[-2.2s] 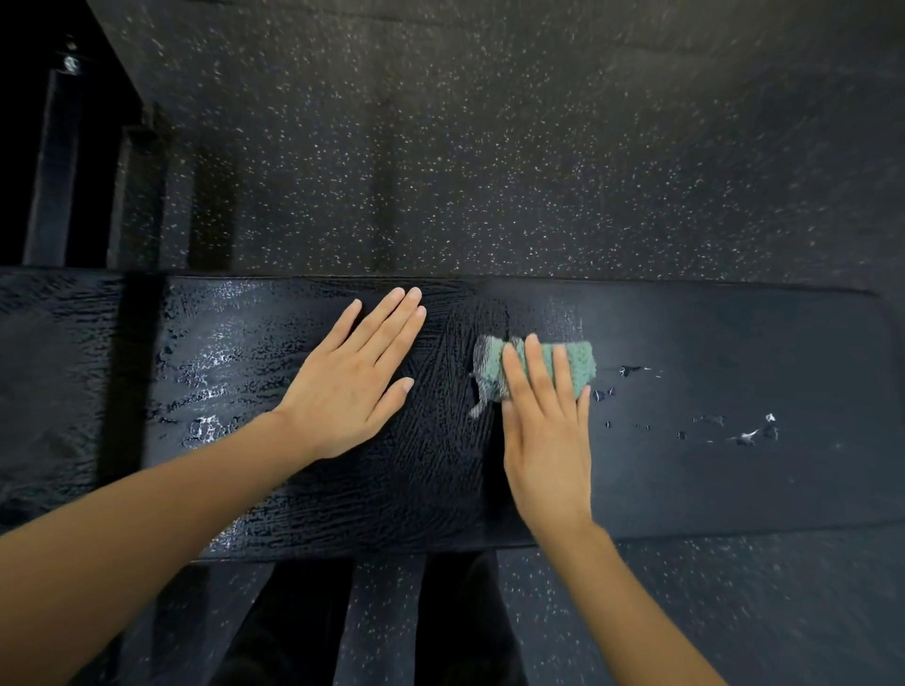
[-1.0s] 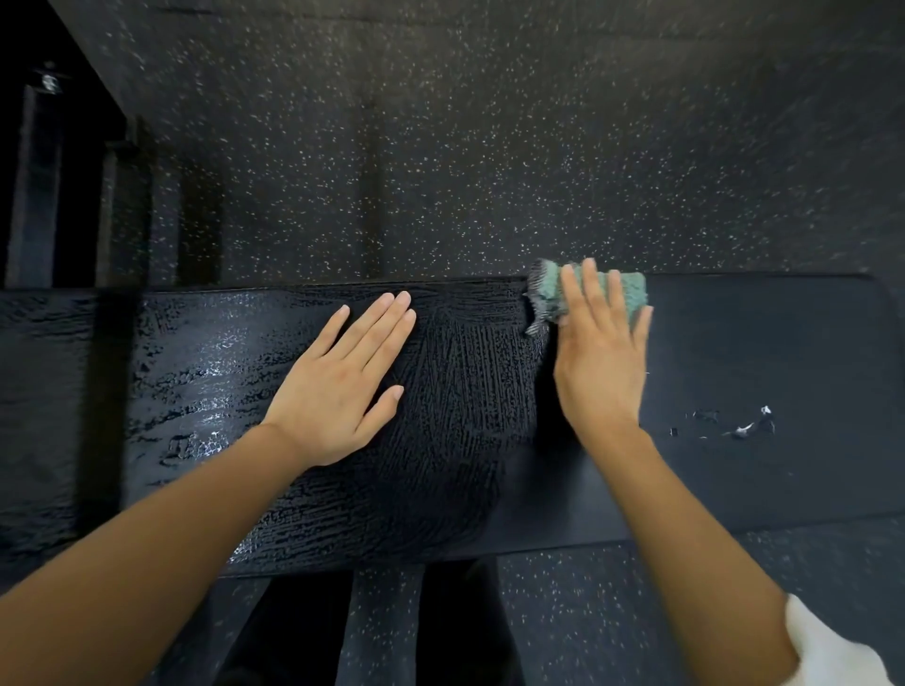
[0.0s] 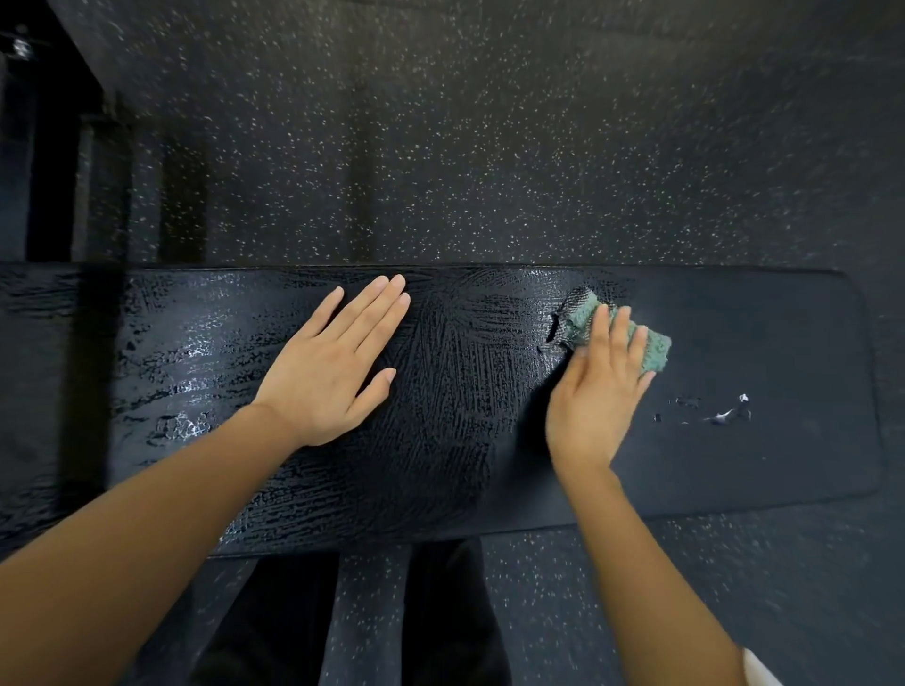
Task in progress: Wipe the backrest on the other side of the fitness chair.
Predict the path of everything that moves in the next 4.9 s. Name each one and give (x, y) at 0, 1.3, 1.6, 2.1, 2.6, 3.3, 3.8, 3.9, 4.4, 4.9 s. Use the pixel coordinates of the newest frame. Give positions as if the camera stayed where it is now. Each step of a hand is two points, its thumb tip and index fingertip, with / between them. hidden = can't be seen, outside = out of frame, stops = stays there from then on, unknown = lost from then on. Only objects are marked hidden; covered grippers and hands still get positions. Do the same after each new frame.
green cleaning cloth: (615, 334) (501, 421) (600, 435) (476, 459) (588, 473) (514, 501) (469, 495) (463, 497) (539, 474) (512, 374)
left hand: (392, 362)/(396, 293) (390, 362)/(398, 293) (392, 362)/(396, 293) (408, 384)/(408, 313) stops
right hand: (592, 352)/(611, 306) (488, 457)/(488, 396) (580, 462)/(591, 409) (456, 500)/(456, 432) (561, 496)/(578, 445) (514, 548)/(502, 474) (433, 534)/(444, 465) (441, 542)/(442, 472) (499, 507)/(514, 447) (480, 403)/(488, 347)

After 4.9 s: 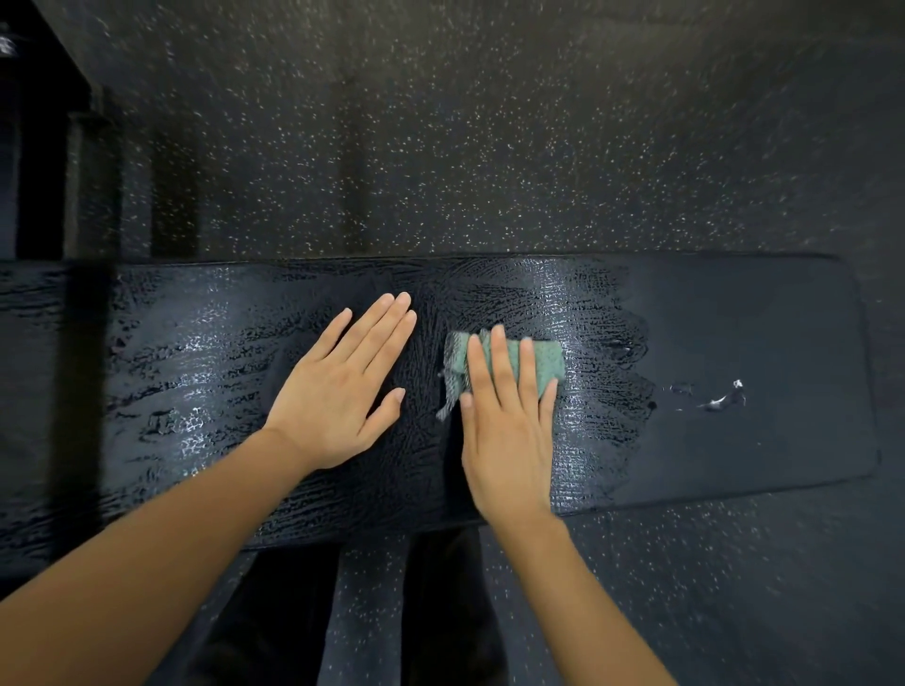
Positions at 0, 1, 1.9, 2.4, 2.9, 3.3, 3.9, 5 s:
green cleaning cloth: (505, 364) (505, 323) (564, 373) (598, 350) (606, 316) (627, 278) (618, 269) (605, 315)
left hand: (400, 382)/(402, 309) (402, 380)/(404, 308) (454, 391)/(454, 322) (486, 376)/(482, 309) (523, 355)/(518, 290) stops
right hand: (473, 393)/(481, 337) (485, 346)/(485, 291) (544, 407)/(548, 342) (581, 381)/(583, 323) (594, 347)/(591, 287) (618, 306)/(613, 248) (601, 292)/(597, 233) (595, 348)/(588, 289)

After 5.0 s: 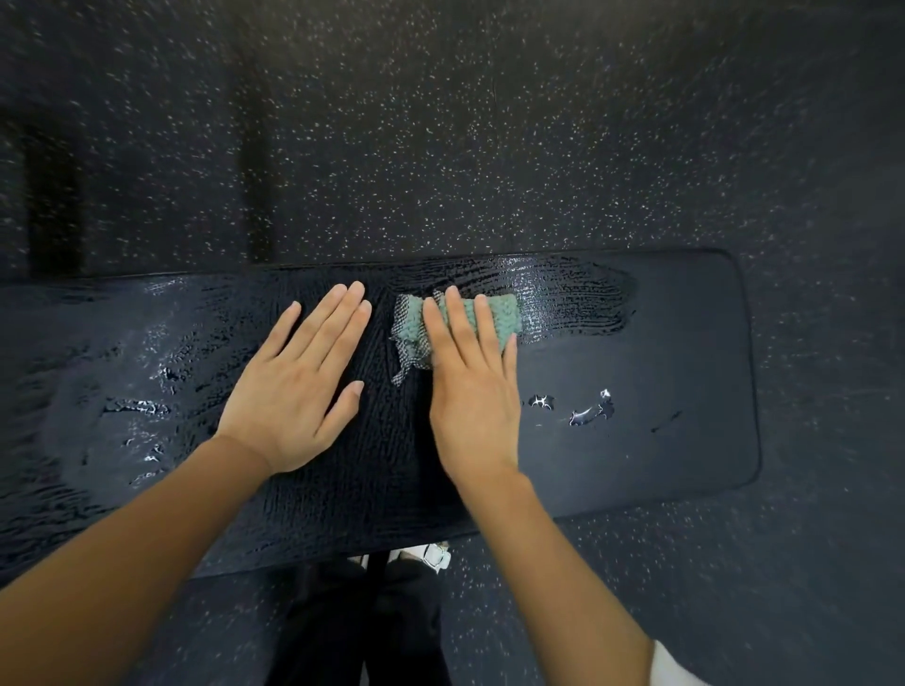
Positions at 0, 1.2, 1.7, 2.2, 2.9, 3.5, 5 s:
green cleaning cloth: (457, 325) (556, 386) (482, 422) (470, 486) (474, 475) (541, 376) (580, 466)
left hand: (360, 376)/(358, 301) (359, 375)/(358, 301) (357, 374)/(358, 299) (359, 375)/(358, 301) (359, 375)/(358, 302) (372, 383)/(365, 309) (397, 393)/(387, 320)
right hand: (448, 362)/(435, 298) (549, 425)/(546, 357) (452, 450)/(466, 386) (453, 529)/(451, 450) (458, 518)/(461, 439) (523, 407)/(525, 343) (570, 505)/(564, 438)

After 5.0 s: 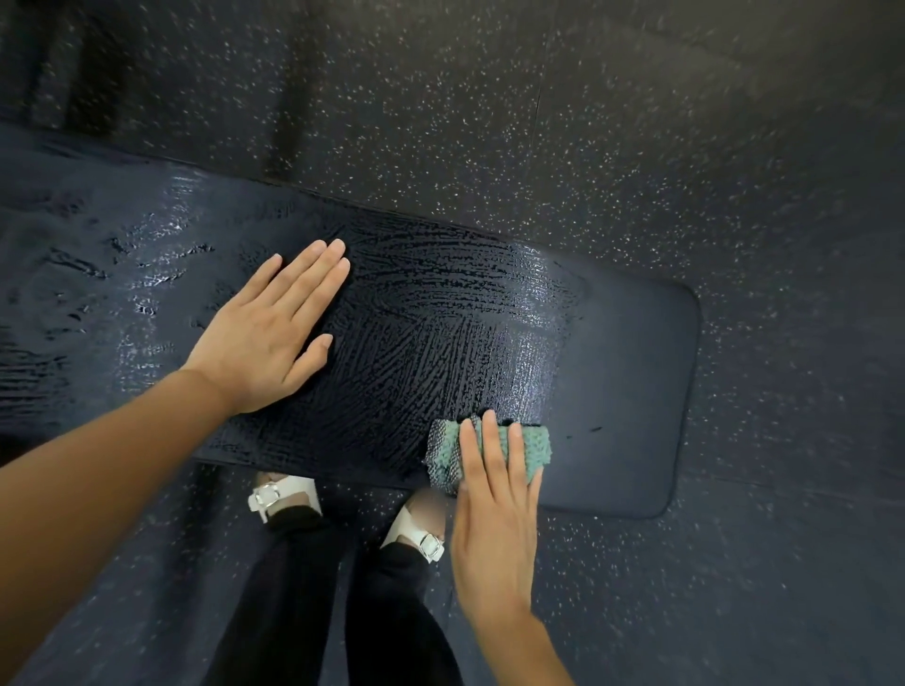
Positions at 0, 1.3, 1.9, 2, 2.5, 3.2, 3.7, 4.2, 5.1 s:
green cleaning cloth: (488, 453) (549, 294) (468, 270) (522, 281) (470, 275) (631, 298) (530, 251) (653, 297) (682, 302)
left hand: (328, 327)/(340, 256) (328, 330)/(339, 261) (326, 330)/(338, 261) (326, 330)/(338, 261) (332, 324)/(340, 258) (390, 320)/(400, 256) (428, 323)/(453, 264) (438, 326)/(469, 268) (437, 326)/(468, 264)
right hand: (470, 489)/(477, 418) (526, 317)/(546, 258) (455, 301)/(451, 234) (512, 316)/(510, 245) (448, 304)/(453, 237) (612, 317)/(629, 263) (516, 279)/(516, 215) (628, 316)/(652, 261) (666, 325)/(679, 271)

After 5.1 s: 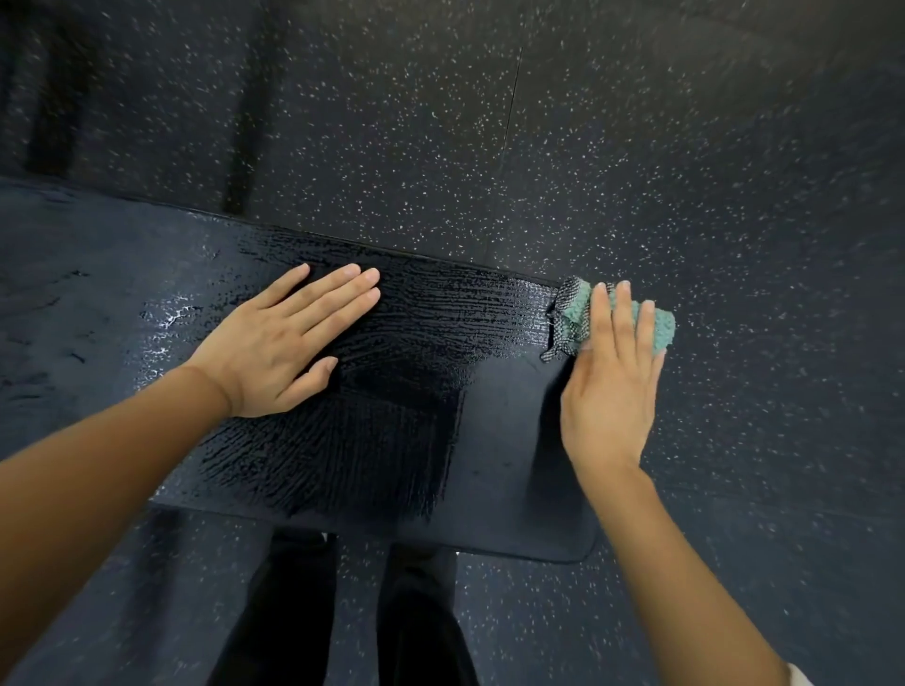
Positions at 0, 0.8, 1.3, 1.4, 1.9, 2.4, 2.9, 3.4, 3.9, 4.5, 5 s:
green cleaning cloth: (614, 321) (536, 343) (531, 370) (479, 365) (579, 404) (464, 407) (579, 435) (442, 441) (580, 484) (451, 486) (540, 518)
left hand: (334, 351)/(369, 283) (337, 350)/(371, 284) (337, 351)/(372, 285) (338, 351)/(371, 285) (338, 351)/(370, 285) (341, 354)/(370, 287) (364, 403)/(381, 329) (364, 411)/(380, 337) (365, 414)/(378, 340) (359, 422)/(370, 349) (359, 426)/(369, 353)
right hand: (597, 346)/(611, 285) (527, 385)/(521, 311) (496, 391)/(522, 332) (444, 396)/(461, 329) (566, 443)/(574, 373) (420, 428)/(447, 368) (559, 465)/(574, 406) (398, 474)/(416, 410) (555, 507)/(575, 454) (430, 522)/(438, 458) (498, 535)/(530, 481)

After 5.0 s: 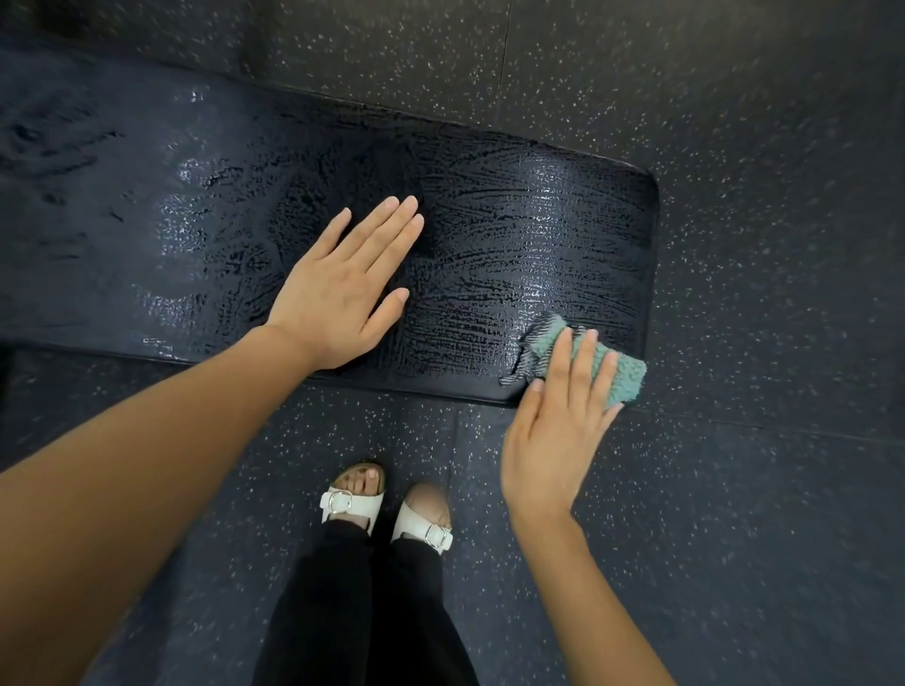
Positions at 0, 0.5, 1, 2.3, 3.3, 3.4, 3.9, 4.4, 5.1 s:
green cleaning cloth: (584, 362) (454, 363) (584, 347) (591, 253) (629, 245) (631, 209) (636, 271) (637, 282) (633, 328)
left hand: (404, 283)/(410, 213) (402, 280)/(411, 213) (397, 277)/(410, 215) (398, 279)/(409, 216) (511, 275)/(509, 207) (514, 273)/(511, 205) (533, 267)/(525, 199) (558, 267)/(555, 200) (601, 266)/(607, 203)
right hand: (545, 382)/(571, 332) (431, 402)/(439, 338) (547, 358)/(575, 315) (570, 288)/(584, 215) (606, 271)/(615, 218) (608, 232)/(619, 178) (619, 299)/(613, 249) (606, 281)/(615, 245) (633, 331)/(647, 285)

